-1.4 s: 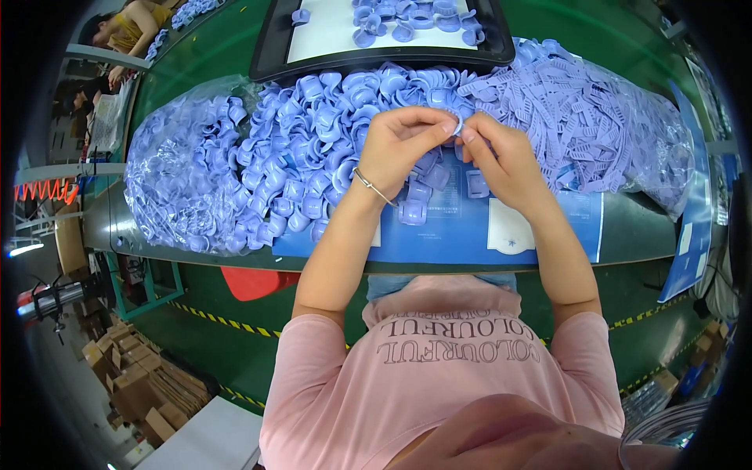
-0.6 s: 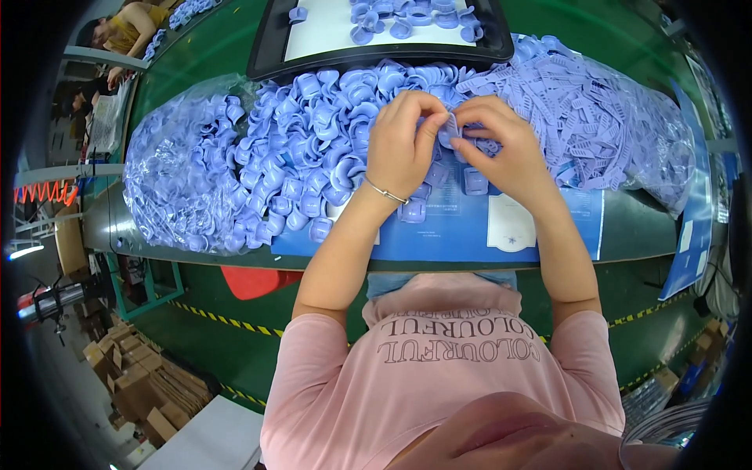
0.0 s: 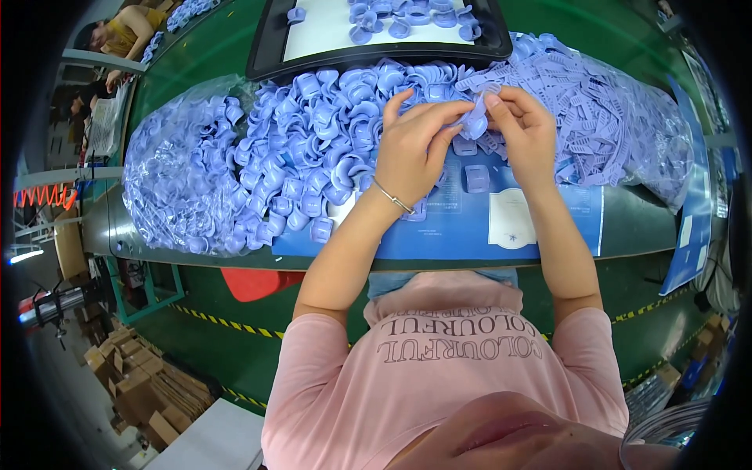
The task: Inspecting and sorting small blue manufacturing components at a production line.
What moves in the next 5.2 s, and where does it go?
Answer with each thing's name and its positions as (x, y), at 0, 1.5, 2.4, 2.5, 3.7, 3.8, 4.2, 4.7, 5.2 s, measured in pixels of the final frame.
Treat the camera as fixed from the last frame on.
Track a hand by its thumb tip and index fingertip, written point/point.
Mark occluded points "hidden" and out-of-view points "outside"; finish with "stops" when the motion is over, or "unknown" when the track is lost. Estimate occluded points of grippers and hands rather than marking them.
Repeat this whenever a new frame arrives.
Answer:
blue curved plastic shell: (474, 123) (453, 110) (452, 113) (453, 113) (457, 117) (462, 121) (463, 124) (461, 131) (458, 130)
lavender slotted strap: (483, 101) (463, 104) (464, 103) (464, 103) (462, 115) (465, 116) (468, 121) (468, 130) (463, 124)
left hand: (457, 130)/(466, 108) (448, 124)/(451, 97) (454, 123)/(453, 95) (456, 123)/(454, 95) (449, 118)/(430, 82) (454, 124)/(437, 88) (461, 137)/(451, 96) (457, 148)/(465, 98) (461, 140)/(468, 101)
right hand: (486, 104)/(481, 95) (468, 125)/(465, 112) (475, 117)/(471, 101) (476, 116)/(473, 100) (469, 132)/(470, 126) (472, 130)/(475, 125) (478, 120)/(477, 108) stops

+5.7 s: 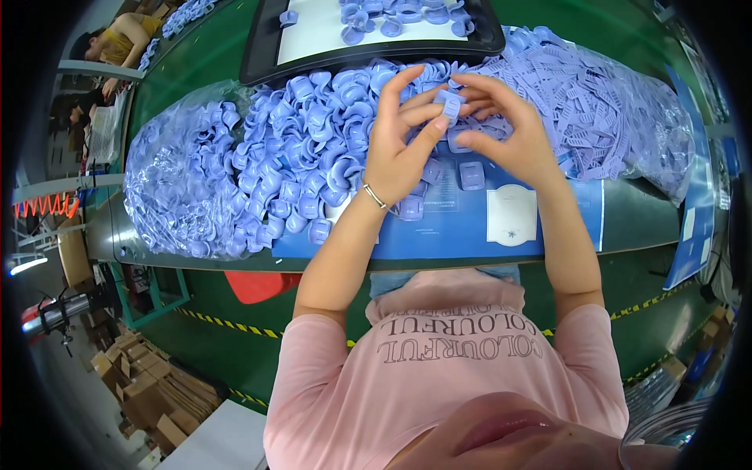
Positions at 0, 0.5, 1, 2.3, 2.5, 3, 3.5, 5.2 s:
blue curved plastic shell: (448, 107) (446, 122) (454, 121) hidden hidden hidden hidden hidden
lavender slotted strap: (452, 107) (450, 122) (457, 119) hidden hidden hidden hidden hidden
blue curved plastic shell: (458, 141) hidden hidden (457, 142) (447, 132) (427, 101) (448, 116) (441, 115)
lavender slotted strap: hidden hidden hidden hidden hidden (450, 146) (466, 110) (477, 129)
left hand: (448, 123)/(425, 73) (440, 123)/(401, 69) (446, 124)/(411, 69) (452, 156)/(458, 137) (457, 137)/(454, 125) (405, 88)/(416, 90) (448, 119)/(447, 118) (430, 108)/(416, 86)
right hand: (460, 130)/(454, 97) (443, 146)/(440, 102) (451, 147)/(451, 103) (479, 124)/(476, 110) (485, 102)/(489, 95) (470, 141)/(457, 123) (460, 124)/(464, 114) (471, 96)/(454, 106)

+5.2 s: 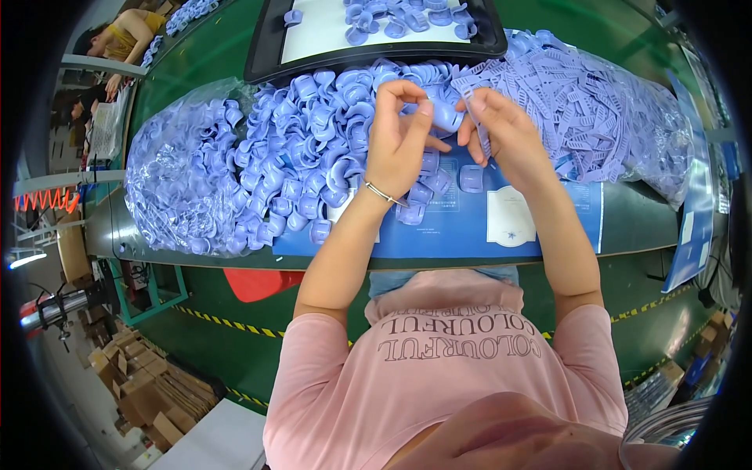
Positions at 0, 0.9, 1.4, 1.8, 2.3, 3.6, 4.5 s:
blue curved plastic shell: (444, 115) (448, 117) (445, 116) (454, 112) (458, 119) (471, 124) (449, 116)
lavender slotted strap: (479, 129) (468, 122) (453, 115) hidden hidden (477, 104) (455, 108)
left hand: (433, 108)/(420, 87) (449, 126)/(446, 109) (439, 120)/(440, 116) (459, 124)/(455, 121) (454, 113)/(445, 109) (459, 142)/(467, 108) (451, 128)/(449, 109)
right hand: (474, 97)/(457, 107) (467, 108)/(459, 123) (456, 109)/(452, 122) (474, 99)/(473, 87) (462, 119)/(460, 109) (484, 98)/(487, 95) (463, 118)/(467, 104)

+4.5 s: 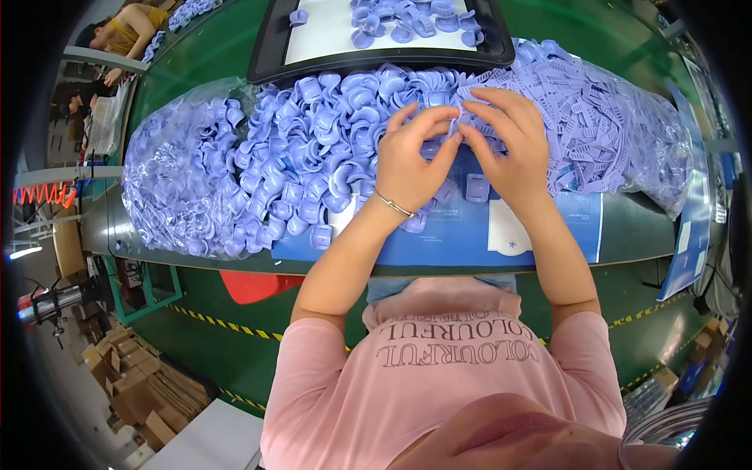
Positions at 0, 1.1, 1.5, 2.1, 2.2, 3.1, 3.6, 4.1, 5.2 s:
blue curved plastic shell: (456, 125) (453, 121) (454, 122) (473, 143) (470, 139) (470, 142) (465, 139) (449, 130) (456, 136)
lavender slotted strap: (462, 116) (462, 115) (462, 114) (485, 117) (477, 119) (471, 128) (469, 130) (456, 129) (461, 138)
left hand: (456, 136)/(456, 117) (449, 134)/(448, 106) (452, 135)/(450, 108) (471, 152)/(471, 128) (465, 144)/(468, 128) (465, 143)/(466, 99) (466, 154)/(465, 101) (452, 143)/(445, 83) (447, 131)/(437, 91)
right hand: (469, 127)/(474, 113) (468, 137)/(466, 127) (470, 131)/(471, 117) (496, 110)/(493, 105) (482, 119)/(478, 110) (474, 128)/(482, 122) (472, 126)/(482, 124) (470, 131)/(473, 120) (474, 131)/(473, 128)

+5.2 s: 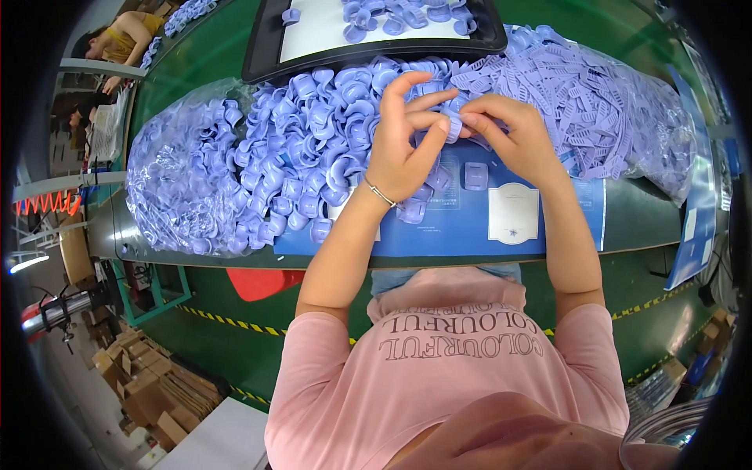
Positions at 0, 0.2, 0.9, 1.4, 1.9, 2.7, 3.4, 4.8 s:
blue curved plastic shell: (450, 126) (475, 193) hidden hidden hidden hidden hidden hidden
blue curved plastic shell: hidden (438, 125) (441, 120) (432, 118) (431, 111) (432, 110) (440, 109) (446, 115)
lavender slotted strap: hidden hidden hidden hidden hidden (514, 70) (514, 72) (466, 131)
left hand: (441, 120)/(428, 81) (408, 98)/(407, 80) (439, 132)/(442, 114) (434, 119)/(414, 85) (442, 117)/(428, 97) (441, 116)/(435, 99) (442, 117)/(437, 99) (444, 124)/(442, 106)
right hand: (468, 119)/(467, 116) (480, 183)/(485, 187) (485, 97)/(486, 81) (515, 78)/(513, 60) (506, 86)/(512, 79) (523, 73)/(519, 63) (518, 73)/(520, 69) (460, 111)/(451, 117)

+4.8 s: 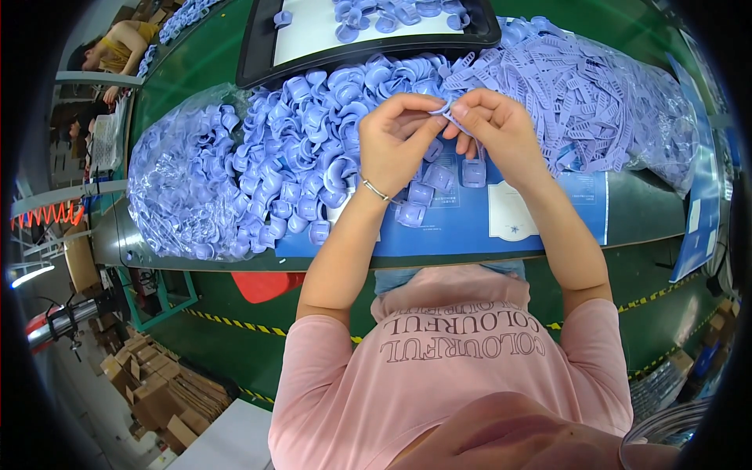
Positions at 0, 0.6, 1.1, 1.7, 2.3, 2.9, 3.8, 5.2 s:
blue curved plastic shell: (441, 112) (452, 111) (461, 112) (444, 105) (446, 103) (447, 113) (442, 104) (469, 105)
lavender slotted strap: (463, 127) (457, 101) (471, 104) (463, 113) (453, 92) (457, 93) (452, 95) (475, 97)
left hand: (440, 121)/(438, 103) (447, 118)/(445, 111) (439, 99)/(427, 80) (446, 121)/(441, 85) (437, 122)/(446, 87) (448, 124)/(445, 100) (440, 116)/(437, 94) (459, 126)/(466, 115)
right hand: (455, 107)/(447, 113) (451, 124)/(449, 104) (458, 116)/(462, 105) (458, 120)/(459, 109) (460, 110)/(458, 96) (462, 108)/(468, 91) (456, 118)/(454, 103) (479, 98)/(472, 87)

